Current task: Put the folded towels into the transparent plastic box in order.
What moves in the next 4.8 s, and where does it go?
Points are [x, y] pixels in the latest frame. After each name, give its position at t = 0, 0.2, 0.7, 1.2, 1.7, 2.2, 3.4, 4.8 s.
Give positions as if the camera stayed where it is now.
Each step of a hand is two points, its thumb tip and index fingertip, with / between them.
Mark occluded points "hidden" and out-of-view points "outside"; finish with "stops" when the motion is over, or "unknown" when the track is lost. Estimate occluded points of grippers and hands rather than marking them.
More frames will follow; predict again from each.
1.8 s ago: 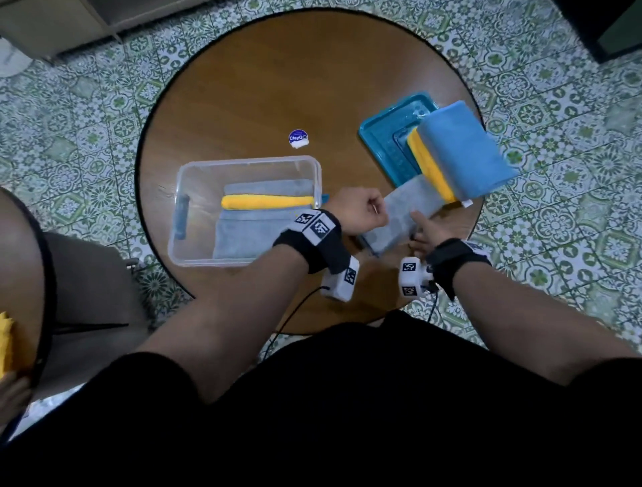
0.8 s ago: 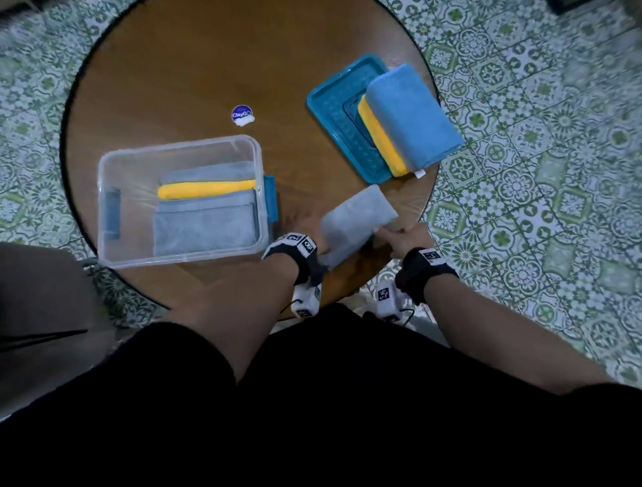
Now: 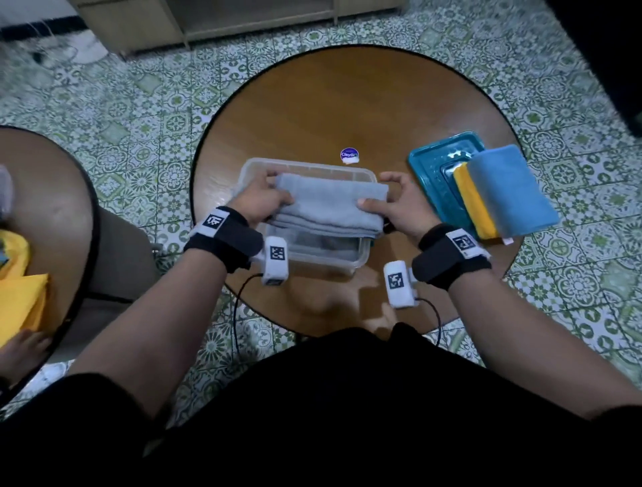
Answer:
folded gray towel: [328, 205] [306, 227] [303, 232] [314, 232] [309, 231] stops
folded blue towel: [513, 190] [513, 190] [513, 190] [513, 190] [509, 187] [510, 189] [325, 169] [315, 196]
left hand: [290, 199]/[286, 177] [273, 227]/[267, 207] [305, 227]/[273, 212] [304, 200]/[270, 199] [467, 180]/[457, 185] [528, 184]/[503, 195] [293, 163]/[279, 159] [299, 196]/[296, 183]
right hand: [356, 203]/[378, 183] [332, 230]/[344, 204] [334, 251]/[332, 239] [355, 202]/[356, 197] [548, 186]/[568, 179] [528, 210]/[531, 204] [347, 163]/[368, 153] [330, 197]/[334, 193]

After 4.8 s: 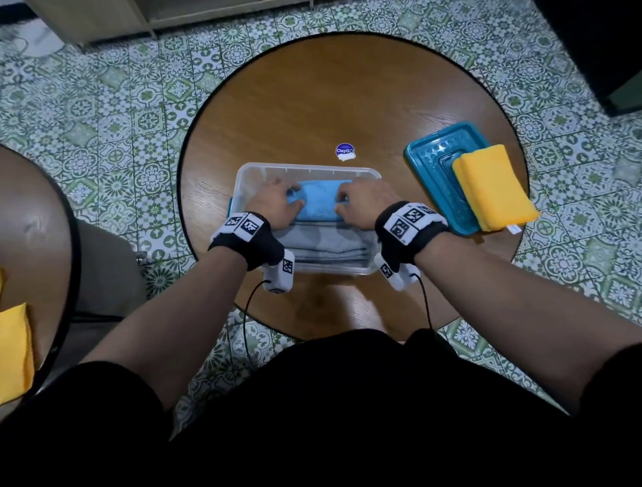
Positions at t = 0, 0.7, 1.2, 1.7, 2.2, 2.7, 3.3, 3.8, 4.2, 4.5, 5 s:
folded yellow towel: [494, 187] [494, 186] [490, 190] [506, 185] [434, 168] [262, 163] [249, 185] [253, 198] [263, 183] [253, 195] [253, 195]
folded yellow towel: hidden hidden hidden hidden [479, 202] [479, 202] [479, 202] [479, 202] [479, 202] [480, 202] [463, 210]
left hand: [301, 200]/[297, 187] [327, 178]/[306, 160] [498, 201]/[458, 193] [524, 194]/[500, 184] [426, 176]/[405, 167] [240, 179]/[228, 172] [247, 224]/[252, 187] [274, 214]/[247, 179] [271, 213]/[253, 180] [369, 188]/[367, 170] [456, 223]/[452, 218]
right hand: [335, 201]/[338, 195] [492, 201]/[528, 195] [495, 208]/[509, 209] [527, 193]/[521, 202] [443, 143]/[445, 145] [257, 177]/[266, 166] [237, 166]/[265, 175] [243, 153]/[264, 196] [349, 136]/[326, 167] [462, 180]/[449, 197] [482, 224]/[498, 237]

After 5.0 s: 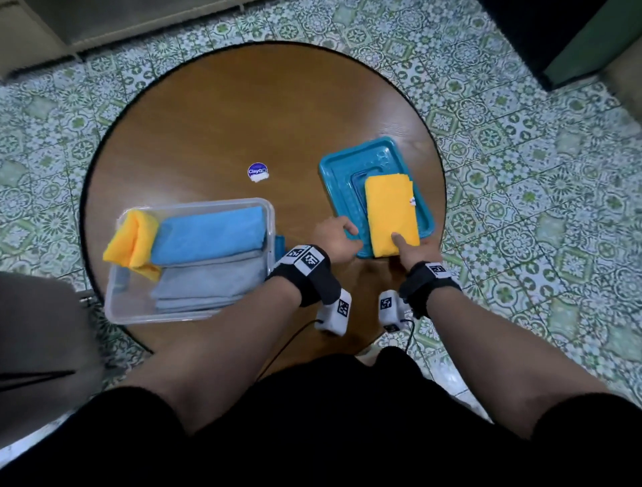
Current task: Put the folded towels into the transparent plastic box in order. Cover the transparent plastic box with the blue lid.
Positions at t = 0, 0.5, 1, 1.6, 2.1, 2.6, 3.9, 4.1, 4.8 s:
folded yellow towel: [134, 242] [134, 242] [134, 242] [127, 240] [154, 244] [179, 239] [204, 240] [204, 240] hidden
folded yellow towel: [391, 213] [399, 203] [261, 189] [211, 260] [221, 269] [246, 258] [284, 248] [284, 248] hidden
blue plastic lid: [369, 193] [369, 193] [369, 193] [369, 193] [369, 193] [369, 193] [405, 229] [419, 190] [261, 230]
transparent plastic box: [191, 261] [191, 261] [191, 261] [191, 261] [201, 260] [232, 248] [255, 244] stops
left hand: [359, 240]/[356, 234] [365, 179]/[343, 181] [199, 196]/[172, 181] [144, 269]/[115, 227] [178, 261]/[176, 237] [206, 250]/[201, 229] [287, 233]/[264, 210] [286, 232]/[258, 207] [176, 238]/[165, 219]
right hand: [394, 233]/[416, 243] [418, 203]/[430, 199] [293, 198]/[301, 178] [215, 259]/[215, 225] [210, 271]/[214, 237] [242, 249]/[243, 219] [455, 258]/[465, 263] [488, 224]/[499, 224] [301, 195]/[311, 195]

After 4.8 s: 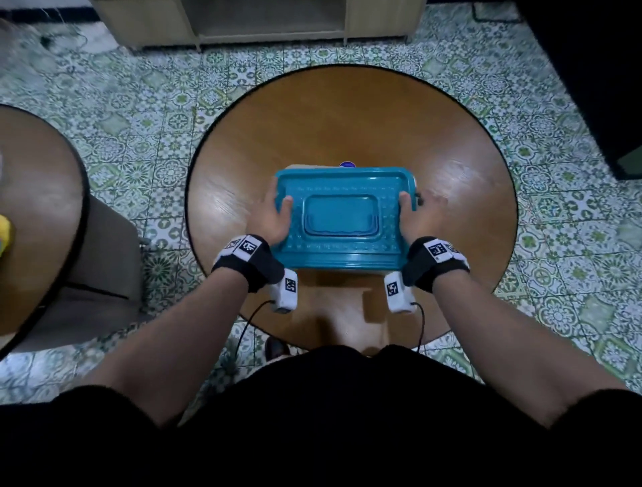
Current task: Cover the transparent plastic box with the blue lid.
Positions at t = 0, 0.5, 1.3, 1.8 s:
transparent plastic box: [341, 229] [341, 229] [352, 225] [353, 221]
left hand: [289, 195]/[280, 180] [284, 193]/[274, 175] [292, 188]/[286, 203] [292, 186]/[285, 191]
right hand: [403, 189]/[406, 194] [404, 190]/[410, 199] [417, 204]/[413, 210] [420, 199]/[421, 214]

